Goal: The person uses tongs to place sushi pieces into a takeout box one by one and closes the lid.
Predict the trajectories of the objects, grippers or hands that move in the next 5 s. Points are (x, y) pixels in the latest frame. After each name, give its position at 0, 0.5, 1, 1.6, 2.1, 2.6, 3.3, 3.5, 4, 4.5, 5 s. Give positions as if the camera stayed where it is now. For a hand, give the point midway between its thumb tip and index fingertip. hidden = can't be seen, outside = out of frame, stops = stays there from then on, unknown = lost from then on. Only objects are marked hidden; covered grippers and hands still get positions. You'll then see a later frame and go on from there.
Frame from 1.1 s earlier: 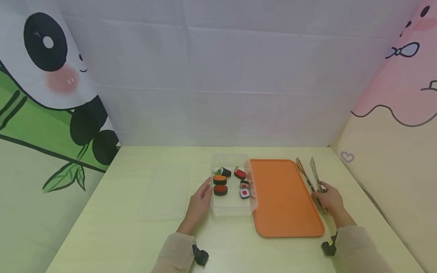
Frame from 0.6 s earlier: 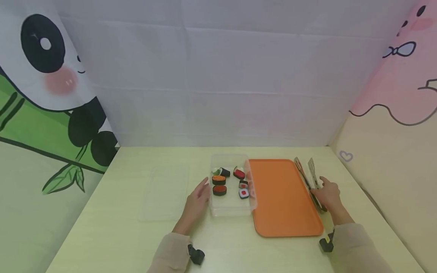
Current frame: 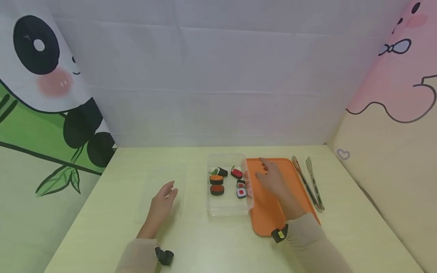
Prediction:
clear plastic lid: (163, 193) (163, 193) (163, 193) (163, 196) (164, 198) (173, 192) (210, 184) (220, 184) (232, 176) (233, 155) (234, 171)
left hand: (170, 184) (149, 187) (142, 189) (140, 190) (138, 192) (148, 188) (186, 176) (196, 176) (204, 168) (205, 158) (206, 165)
right hand: (251, 165) (209, 167) (181, 179) (174, 189) (173, 190) (183, 179) (222, 172) (232, 173) (245, 168) (251, 156) (246, 165)

